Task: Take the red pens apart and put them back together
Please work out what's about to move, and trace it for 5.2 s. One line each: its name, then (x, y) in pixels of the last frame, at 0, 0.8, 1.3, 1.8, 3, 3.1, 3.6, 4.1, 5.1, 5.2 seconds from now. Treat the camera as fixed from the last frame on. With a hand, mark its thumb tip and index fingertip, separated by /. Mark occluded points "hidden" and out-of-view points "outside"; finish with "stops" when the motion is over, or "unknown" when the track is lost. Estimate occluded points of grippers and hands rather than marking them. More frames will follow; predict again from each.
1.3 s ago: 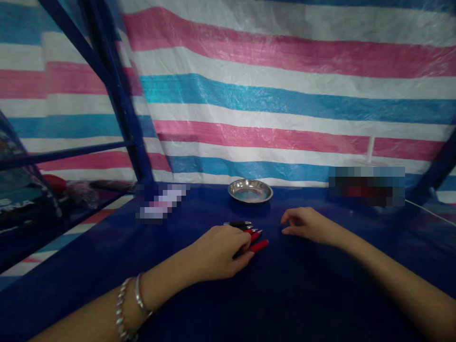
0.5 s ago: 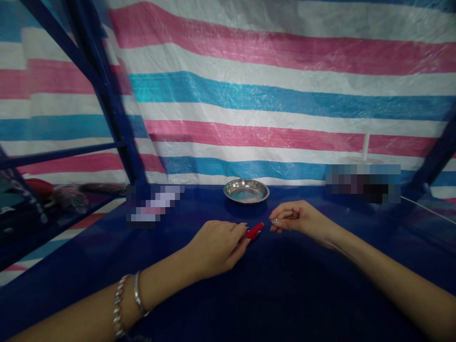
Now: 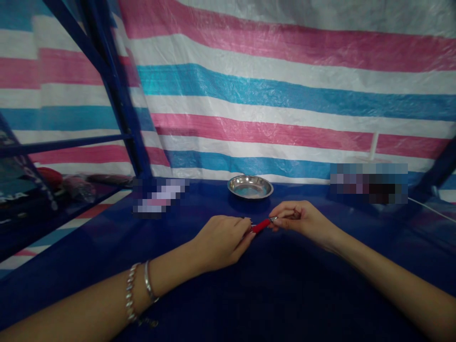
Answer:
red pen: (261, 226) (261, 225) (262, 224) (261, 223) (262, 220) (262, 221) (263, 222) (263, 223) (260, 215) (261, 216)
left hand: (253, 236)/(246, 239) (254, 235)/(246, 238) (254, 234)/(248, 238) (253, 231)/(248, 236) (253, 230)/(247, 233) (253, 230)/(248, 233) (253, 231)/(248, 232) (254, 230)/(248, 233) (249, 221)/(246, 226) (249, 222)/(246, 226)
right hand: (273, 223)/(271, 219) (270, 221)/(270, 220) (270, 217)/(272, 225) (271, 219)/(271, 219) (273, 212)/(271, 220) (273, 215)/(271, 220) (273, 215)/(276, 226) (273, 213)/(277, 229) (276, 208)/(276, 222) (278, 206)/(277, 226)

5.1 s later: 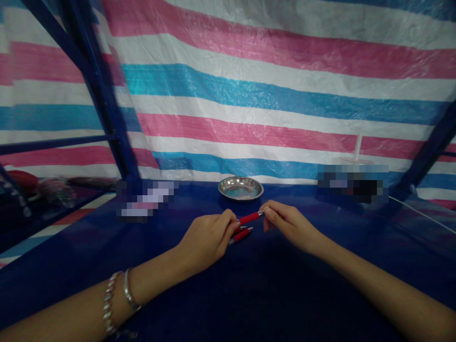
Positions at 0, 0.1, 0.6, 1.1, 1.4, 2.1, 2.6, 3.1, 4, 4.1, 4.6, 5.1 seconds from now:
red pen: (248, 219) (249, 219) (252, 223) (251, 223) (251, 222) (250, 222) (250, 222) (252, 230) (248, 250) stops
left hand: (237, 225)/(234, 229) (237, 225)/(234, 230) (244, 234)/(237, 235) (242, 231)/(235, 237) (240, 231)/(235, 237) (241, 230)/(236, 236) (239, 229)/(234, 236) (243, 238)/(238, 240) (241, 261)/(231, 259) (242, 254)/(235, 251) (233, 242)/(231, 240) (236, 238)/(233, 238)
right hand: (263, 210)/(264, 225) (265, 208)/(265, 228) (262, 210)/(266, 236) (262, 212)/(263, 232) (261, 216)/(261, 225) (260, 217)/(259, 224) (260, 221)/(259, 216) (268, 212)/(269, 215) (274, 223)/(275, 224) (273, 222)/(274, 222) (269, 217)/(270, 219) (266, 217)/(268, 220)

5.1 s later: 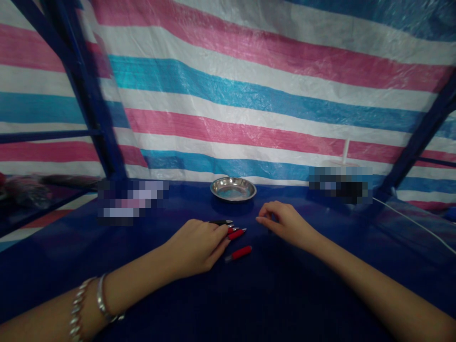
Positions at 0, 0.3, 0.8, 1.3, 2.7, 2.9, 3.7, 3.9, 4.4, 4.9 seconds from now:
red pen: (235, 234) (240, 227) (245, 227) (243, 229) (243, 227) (243, 227) (242, 226) (242, 224) (235, 231) (234, 238)
left hand: (227, 241)/(225, 241) (230, 234)/(224, 238) (235, 235)/(226, 238) (235, 239)/(227, 243) (234, 236)/(227, 240) (233, 235)/(227, 240) (232, 234)/(228, 239) (231, 231)/(227, 241) (230, 240)/(221, 245) (231, 243)/(221, 246)
right hand: (258, 219)/(260, 222) (255, 216)/(258, 227) (255, 215)/(260, 233) (253, 216)/(263, 237) (254, 219)/(251, 215) (255, 220)/(252, 216) (253, 220)/(254, 218) (255, 221)/(255, 218) (257, 220)/(255, 218) (260, 223)/(256, 223)

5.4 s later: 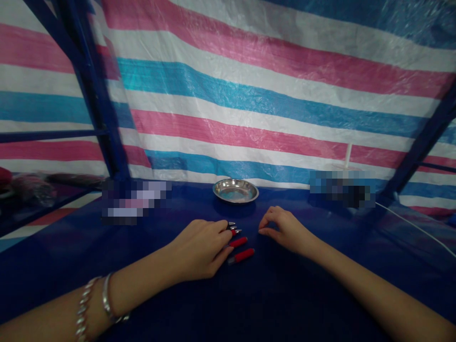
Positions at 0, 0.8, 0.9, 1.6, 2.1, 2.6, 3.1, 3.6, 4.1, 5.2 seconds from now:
red pen: (234, 233) (234, 233) (234, 233) (234, 233) (229, 235) (229, 238) (237, 226) (242, 229) stops
left hand: (232, 248)/(226, 247) (230, 246)/(225, 248) (231, 246)/(225, 248) (226, 229)/(216, 233) (224, 230)/(216, 233) (226, 241)/(218, 239) (227, 229)/(223, 230) (232, 234)/(228, 231) (230, 234)/(225, 234) (230, 233)/(225, 235)
right hand: (261, 231)/(260, 233) (261, 231)/(260, 233) (261, 231)/(260, 233) (262, 230)/(262, 233) (264, 231)/(262, 233) (265, 231)/(263, 232) (255, 225)/(254, 227) (255, 225)/(258, 235) (257, 223)/(257, 234) (255, 226)/(253, 226)

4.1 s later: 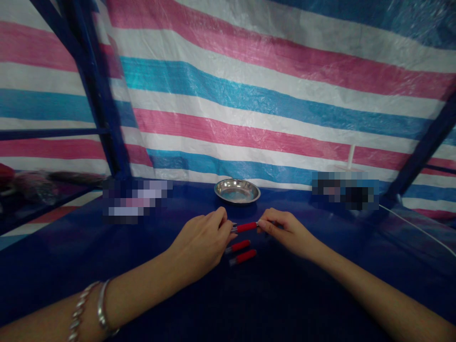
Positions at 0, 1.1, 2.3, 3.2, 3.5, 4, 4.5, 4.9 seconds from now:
red pen: (245, 227) (243, 227) (245, 231) (236, 235) (235, 235) stops
left hand: (232, 234)/(226, 234) (232, 234)/(227, 235) (232, 235)/(229, 238) (228, 238)/(224, 239) (230, 237)/(226, 236) (227, 226)/(218, 232) (220, 232)/(219, 233) (217, 232)/(216, 232)
right hand: (259, 223)/(259, 234) (257, 227)/(255, 226) (256, 230)/(259, 228) (262, 227)/(258, 227) (262, 228)/(256, 229) (264, 229)/(257, 233) stops

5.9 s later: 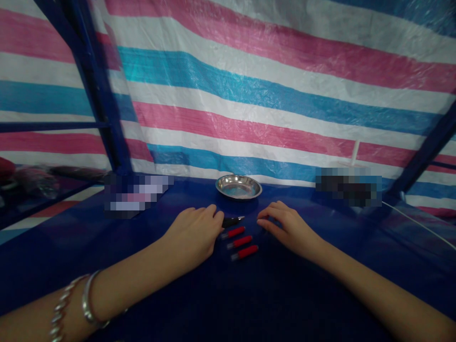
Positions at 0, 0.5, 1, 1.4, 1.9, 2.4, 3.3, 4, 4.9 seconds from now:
black pen: (232, 221) (245, 223) stops
left hand: (220, 227)/(218, 228) (231, 229)/(229, 232) stops
right hand: (260, 222)/(258, 224) (260, 218)/(260, 228) (260, 219)/(263, 234) (259, 223)/(260, 231) (261, 216)/(262, 231) (261, 217)/(259, 224) stops

